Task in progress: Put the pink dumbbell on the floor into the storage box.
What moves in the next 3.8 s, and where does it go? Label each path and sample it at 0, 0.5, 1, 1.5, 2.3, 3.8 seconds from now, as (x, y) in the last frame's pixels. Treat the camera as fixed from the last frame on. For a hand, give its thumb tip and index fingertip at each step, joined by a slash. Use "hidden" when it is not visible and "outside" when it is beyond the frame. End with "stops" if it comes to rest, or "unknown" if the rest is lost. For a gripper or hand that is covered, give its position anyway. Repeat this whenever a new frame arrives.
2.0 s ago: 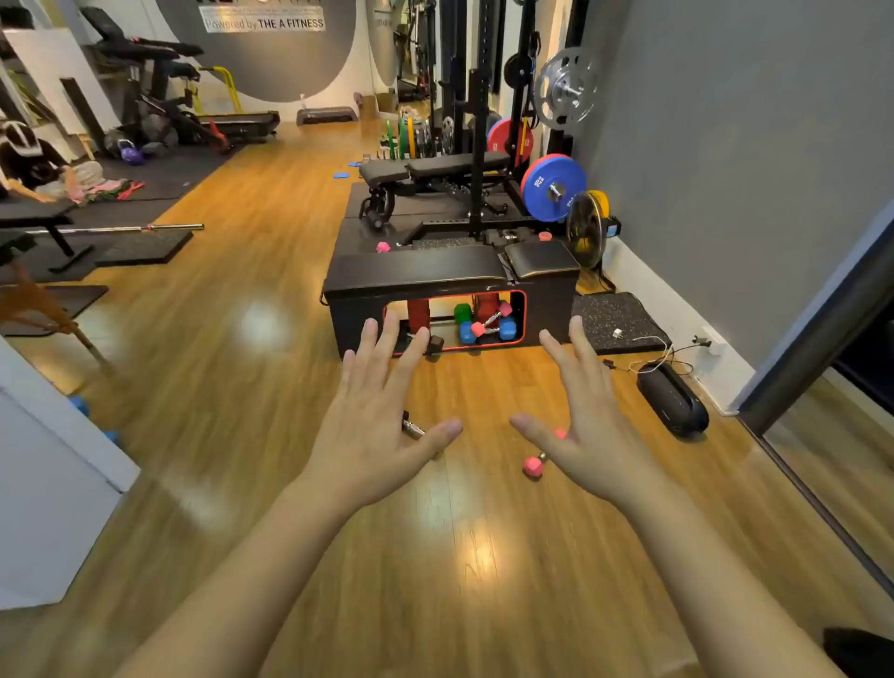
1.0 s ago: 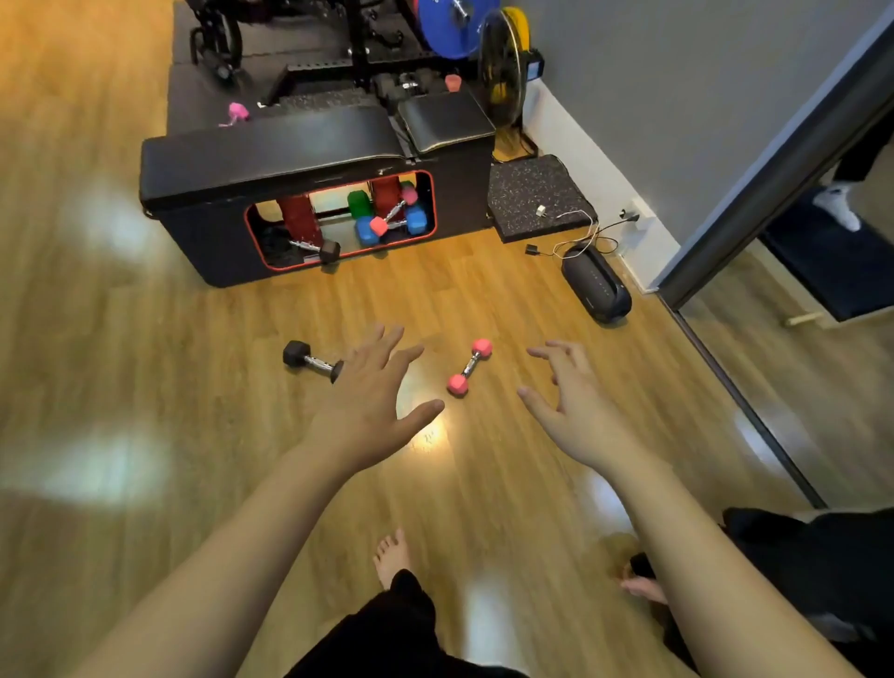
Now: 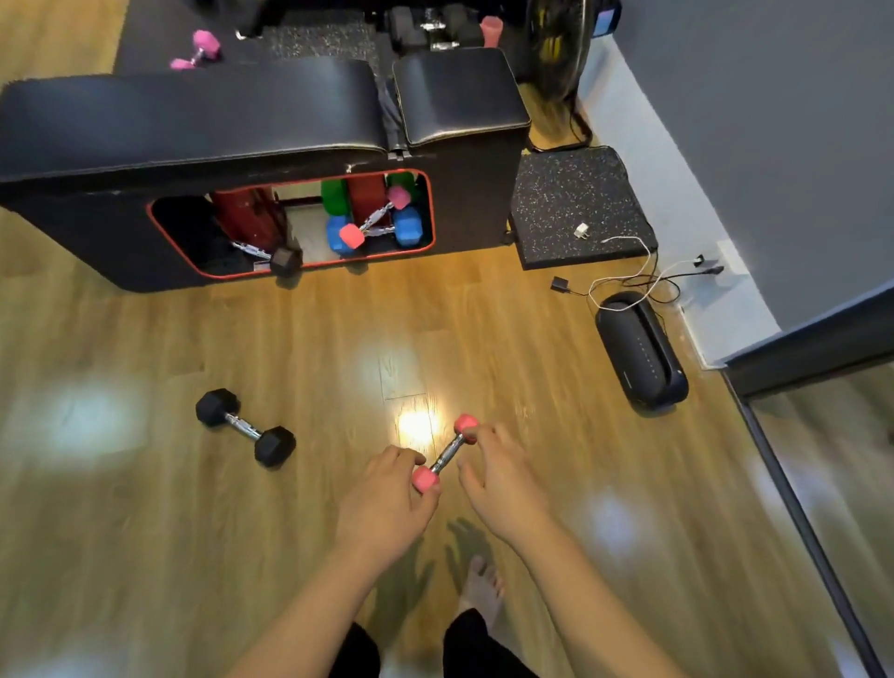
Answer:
coral pink dumbbell: (446, 453) (446, 453) (447, 453) (441, 434) (364, 337) (373, 204)
left hand: (437, 474)/(425, 454) (434, 475)/(419, 458) (436, 481)/(423, 465) (420, 462)/(410, 441) (328, 367)/(311, 328) (346, 221)/(336, 193)
right hand: (461, 457)/(461, 431) (450, 452)/(452, 437) (445, 447)/(448, 449) (438, 430)/(438, 432) (365, 329)/(366, 334) (369, 204)/(373, 207)

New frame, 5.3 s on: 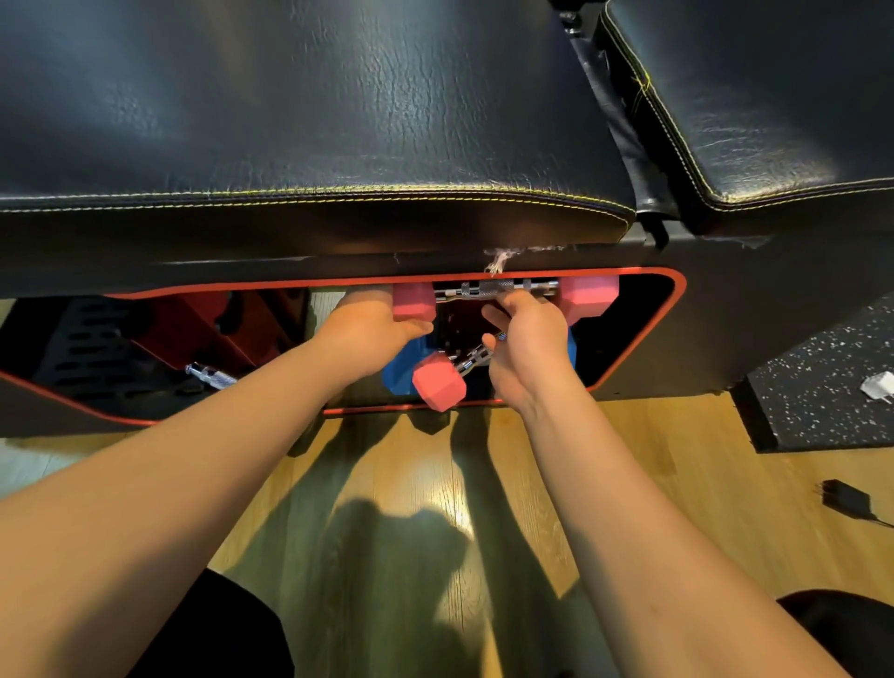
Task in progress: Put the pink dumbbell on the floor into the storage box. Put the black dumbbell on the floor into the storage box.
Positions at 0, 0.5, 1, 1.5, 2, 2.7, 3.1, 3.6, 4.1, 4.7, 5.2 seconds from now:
left hand: (432, 320)/(412, 326) (463, 310)/(423, 331) (463, 303)/(423, 333) (463, 300)/(429, 330) (462, 302)/(424, 332) (462, 303)/(422, 334) (463, 302)/(422, 336) (466, 350)/(408, 335) unknown
right hand: (498, 300)/(499, 291) (479, 300)/(489, 292) (546, 296)/(613, 286) (538, 295)/(576, 299) (535, 297)/(562, 313) (536, 295)/(564, 311) (533, 295)/(564, 303) (514, 342)/(564, 299) unknown

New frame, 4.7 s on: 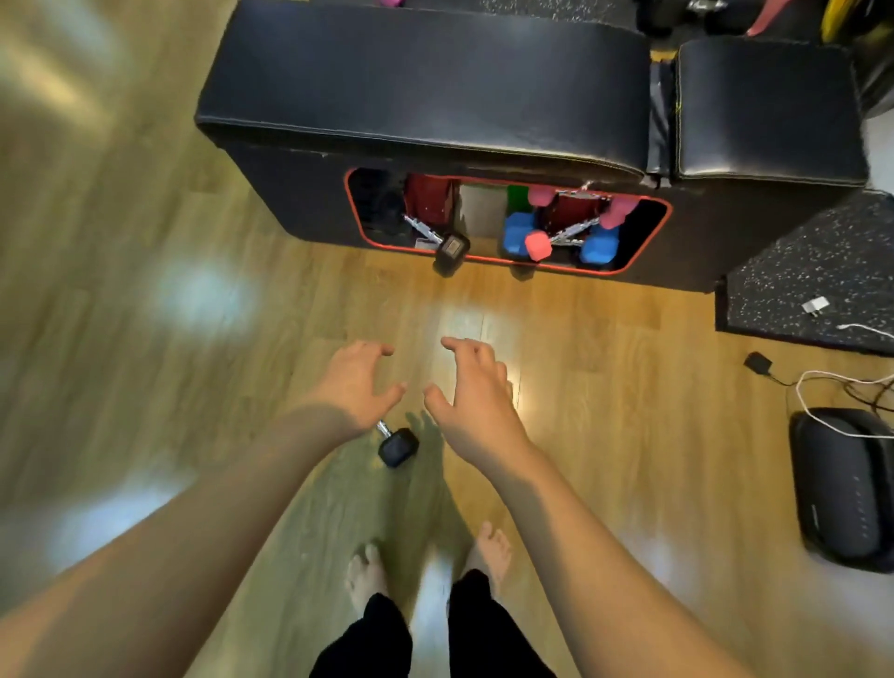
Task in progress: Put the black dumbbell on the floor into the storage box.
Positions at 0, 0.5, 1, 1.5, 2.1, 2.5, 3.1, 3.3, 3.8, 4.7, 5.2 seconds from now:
black hex dumbbell: (383, 428) (383, 428) (383, 428) (383, 428) (383, 428) (383, 428) (378, 419) (376, 419) (382, 356) (422, 219) (421, 195)
left hand: (403, 381)/(390, 348) (222, 520)/(212, 444) (202, 548)/(194, 471) (247, 427)/(257, 380) (297, 397)/(309, 381) (354, 401)/(356, 364) (358, 405)/(358, 376) (357, 405)/(357, 376) (359, 347)/(351, 314) (398, 216)/(372, 187) (398, 194)/(368, 164)
right hand: (431, 383)/(445, 339) (280, 518)/(314, 466) (248, 550)/(300, 492) (266, 449)/(315, 410) (325, 435)/(356, 425) (375, 429)/(416, 435) (380, 437)/(414, 445) (380, 437)/(412, 445) (394, 379)/(426, 382) (445, 228)/(480, 206) (444, 202)/(477, 182)

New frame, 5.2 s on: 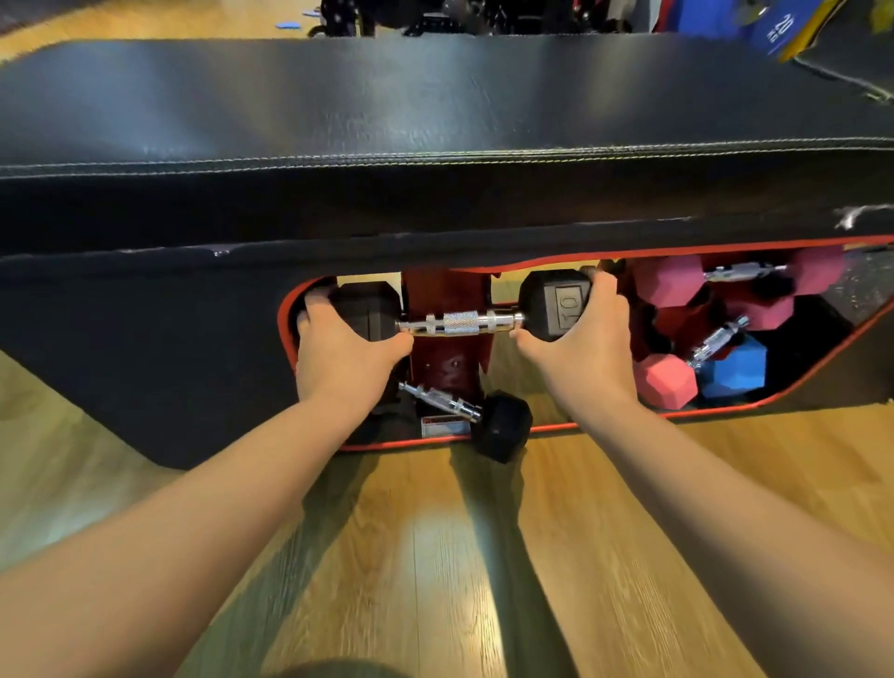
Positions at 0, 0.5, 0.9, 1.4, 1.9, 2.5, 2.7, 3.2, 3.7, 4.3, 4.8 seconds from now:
black hex dumbbell: (461, 323) (441, 292) (447, 295) (449, 296) (449, 297) (452, 298) (452, 299) (453, 298) (452, 297) hidden hidden
left hand: (410, 329)/(333, 284) (416, 305)/(360, 323) (422, 320)/(374, 347) (422, 320)/(373, 349) (421, 322)/(372, 348) (419, 323)/(360, 327) (418, 326)/(351, 312) (425, 321)/(352, 291) (419, 322)/(349, 292) (364, 66)/(302, 142) unknown
right hand: (515, 325)/(582, 271) (486, 301)/(558, 263) (486, 322)/(550, 286) (485, 323)/(549, 285) (483, 324)/(540, 322) (476, 321)/(527, 338) (478, 326)/(525, 331) (482, 318)/(533, 318) (481, 321)/(533, 319) (738, 205)/(716, 178) unknown

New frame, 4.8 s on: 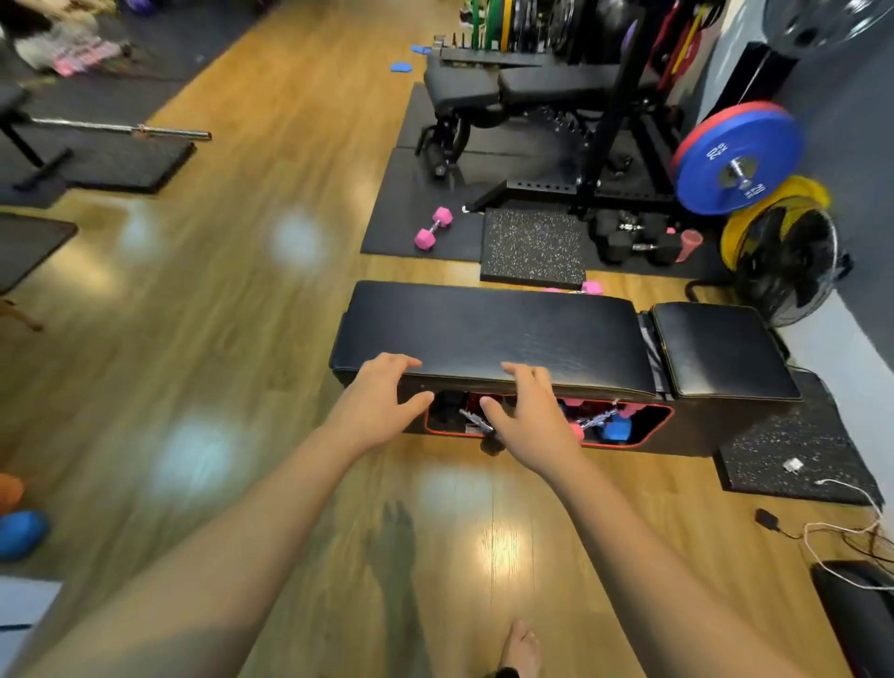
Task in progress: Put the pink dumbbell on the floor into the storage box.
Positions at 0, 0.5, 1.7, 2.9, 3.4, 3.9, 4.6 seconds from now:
left hand: (429, 392)/(417, 363) (284, 409)/(290, 365) (230, 191)/(242, 186) (319, 54)/(333, 53) (348, 43)/(362, 44) (398, 40)/(411, 42) (432, 50)/(447, 56)
right hand: (483, 394)/(502, 362) (337, 431)/(375, 392) (256, 201)/(283, 193) (322, 78)/(337, 77) (342, 67)/(353, 74) (394, 58)/(403, 63) (426, 44)/(434, 71)

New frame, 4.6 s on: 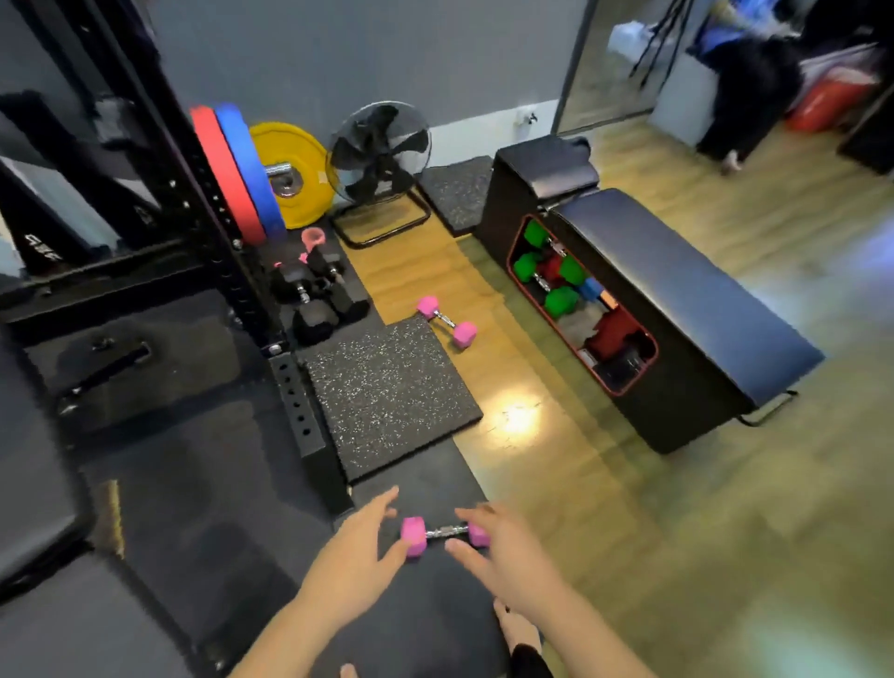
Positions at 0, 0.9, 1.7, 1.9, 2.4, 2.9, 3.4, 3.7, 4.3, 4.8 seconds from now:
bright pink dumbbell: (446, 533) (446, 533) (448, 534) (459, 522) (548, 435) (576, 348) (598, 324) (594, 333) (599, 352) (606, 346)
left hand: (413, 540)/(406, 491) (428, 536)/(428, 531) (431, 531)/(408, 528) (445, 515)/(420, 508) (523, 424)/(498, 407) (553, 337)/(536, 316) (581, 313)/(570, 294) (581, 321)/(570, 305) (587, 341)/(579, 325) (596, 338)/(592, 320)
right hand: (444, 541)/(455, 505) (476, 552)/(485, 537) (465, 537)/(488, 522) (477, 528)/(500, 522) (568, 453)/(606, 451) (589, 368)/(628, 373) (608, 344)/(637, 354) (603, 349)/(626, 360) (605, 368)/(625, 377) (614, 358)/(636, 370)

